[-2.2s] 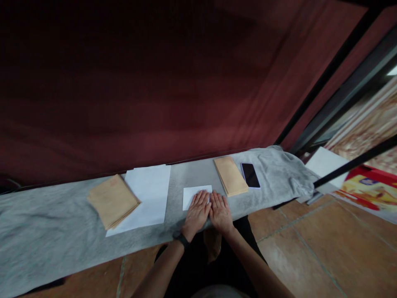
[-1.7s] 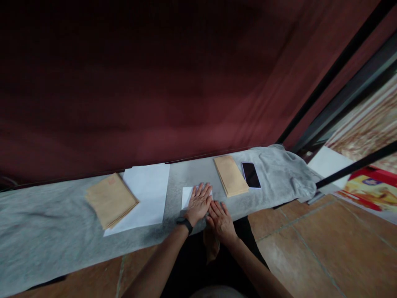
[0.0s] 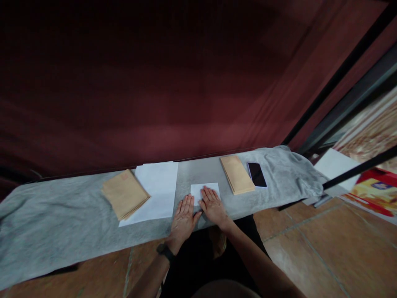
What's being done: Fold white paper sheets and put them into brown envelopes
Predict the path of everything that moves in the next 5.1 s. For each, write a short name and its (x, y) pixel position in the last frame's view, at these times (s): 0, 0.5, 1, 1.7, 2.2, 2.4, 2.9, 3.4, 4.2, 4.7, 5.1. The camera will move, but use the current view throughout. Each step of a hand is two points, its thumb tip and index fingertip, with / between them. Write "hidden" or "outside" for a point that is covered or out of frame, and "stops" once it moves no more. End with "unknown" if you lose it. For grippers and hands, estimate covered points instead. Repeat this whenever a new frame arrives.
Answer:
folded white paper: (205, 195) (204, 194) (204, 193) (204, 193) (206, 194) (205, 194) (205, 194) (203, 194) (205, 203) (205, 197) (201, 197)
left hand: (199, 213)/(194, 198) (199, 213)/(194, 198) (216, 206)/(215, 193) (218, 195)/(217, 184) (206, 197)/(199, 186) (200, 201)/(194, 189) (191, 206)/(198, 198) (194, 194)/(195, 192) (200, 208)/(198, 204) (193, 200)/(190, 191) (188, 194)/(189, 182)
right hand: (200, 202)/(201, 190) (212, 197)/(215, 185) (218, 203)/(216, 192) (219, 207)/(215, 196) (219, 207)/(215, 196) (219, 207)/(215, 196) (219, 207)/(215, 197) (213, 199)/(208, 196) (214, 201)/(214, 199) (217, 197)/(215, 195) (210, 200)/(207, 192)

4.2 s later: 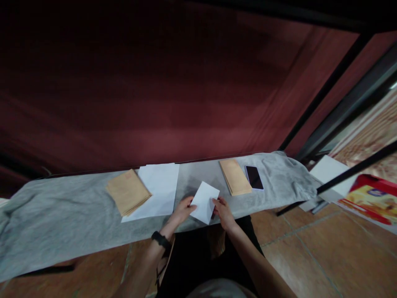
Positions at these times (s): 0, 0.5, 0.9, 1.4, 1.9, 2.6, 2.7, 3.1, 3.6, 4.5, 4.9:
folded white paper: (205, 202) (204, 197) (201, 197) (200, 194) (203, 196) (198, 186) (195, 174) (202, 194) stops
left hand: (199, 206)/(198, 203) (193, 199)/(190, 191) (188, 194)/(189, 183) (204, 204)/(200, 192) (198, 201)/(193, 192) (188, 185)/(190, 186) (188, 183)/(189, 183) (205, 207)/(209, 205) (214, 209)/(215, 206) (203, 187)/(204, 182) (202, 187)/(204, 182)
right hand: (213, 200)/(213, 199) (215, 197)/(214, 195) (209, 200)/(206, 192) (203, 200)/(202, 189) (211, 198)/(213, 187) (216, 198)/(216, 190) (217, 198)/(216, 190) (216, 198)/(215, 192) (218, 199)/(214, 192) (212, 210)/(209, 203) (210, 208)/(207, 202)

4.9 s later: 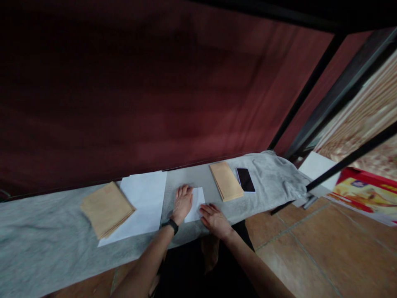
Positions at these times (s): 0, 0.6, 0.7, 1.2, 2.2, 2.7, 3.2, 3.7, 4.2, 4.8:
left hand: (192, 196)/(194, 190) (200, 214)/(204, 202) (201, 212)/(204, 199) (200, 198)/(199, 188) (190, 193)/(192, 189) unknown
right hand: (201, 219)/(198, 212) (206, 220)/(202, 210) (205, 221)/(202, 209) (203, 223)/(201, 211) (205, 223)/(201, 213) (201, 221)/(198, 209) (196, 224)/(196, 211) (196, 225)/(198, 212) (199, 223)/(202, 209) (205, 215)/(203, 205)

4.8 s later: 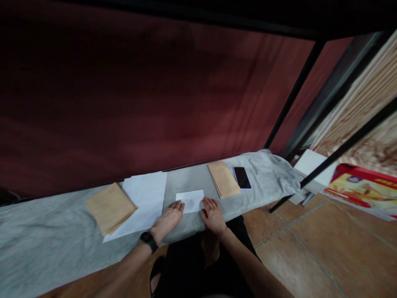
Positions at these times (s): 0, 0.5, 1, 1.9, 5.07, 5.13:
left hand: (177, 214)/(185, 207) (179, 194)/(178, 194) (180, 205)/(178, 194) (186, 191)/(184, 182) unknown
right hand: (203, 212)/(201, 202) (204, 197)/(202, 199) unknown

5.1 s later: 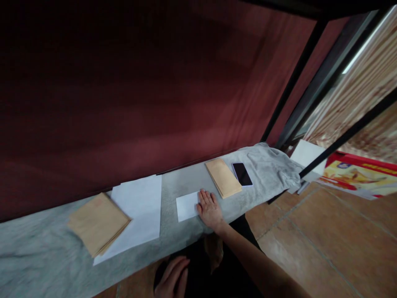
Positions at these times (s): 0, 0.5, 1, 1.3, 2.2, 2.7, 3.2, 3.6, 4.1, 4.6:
left hand: (184, 264)/(191, 250) (195, 212)/(190, 200) (196, 204)/(196, 195) (194, 198)/(195, 194) (193, 220)/(200, 213) (187, 224)/(196, 211) (191, 214)/(189, 201) (186, 214)/(177, 203) (201, 213)/(198, 200) (202, 206)/(201, 194)
right hand: (198, 206)/(199, 193) (204, 211)/(204, 198) (208, 217)/(205, 205) (211, 221)/(206, 210) (211, 211)/(206, 202) (195, 208)/(192, 200) (193, 207)/(195, 195) (201, 214)/(204, 198) (207, 221)/(206, 207) (207, 223)/(204, 210)

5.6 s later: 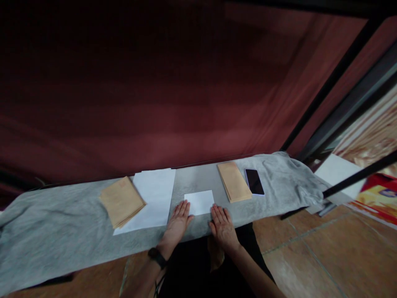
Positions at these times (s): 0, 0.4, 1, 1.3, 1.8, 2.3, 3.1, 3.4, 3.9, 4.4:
left hand: (190, 216)/(190, 205) (181, 218)/(191, 209) (185, 202)/(186, 202) (191, 208)/(184, 199) (188, 208)/(189, 198) (193, 208)/(195, 200) (203, 208)/(199, 195) (202, 210)/(201, 196) (203, 210)/(204, 196) (202, 210)/(199, 197)
right hand: (211, 222)/(211, 209) (211, 223)/(211, 210) (213, 207)/(212, 202) (212, 204)/(211, 209) (216, 207)/(214, 199) (210, 212)/(208, 202) (211, 212)/(210, 201) (206, 207)/(204, 196) (206, 204)/(205, 194) (206, 205)/(207, 194)

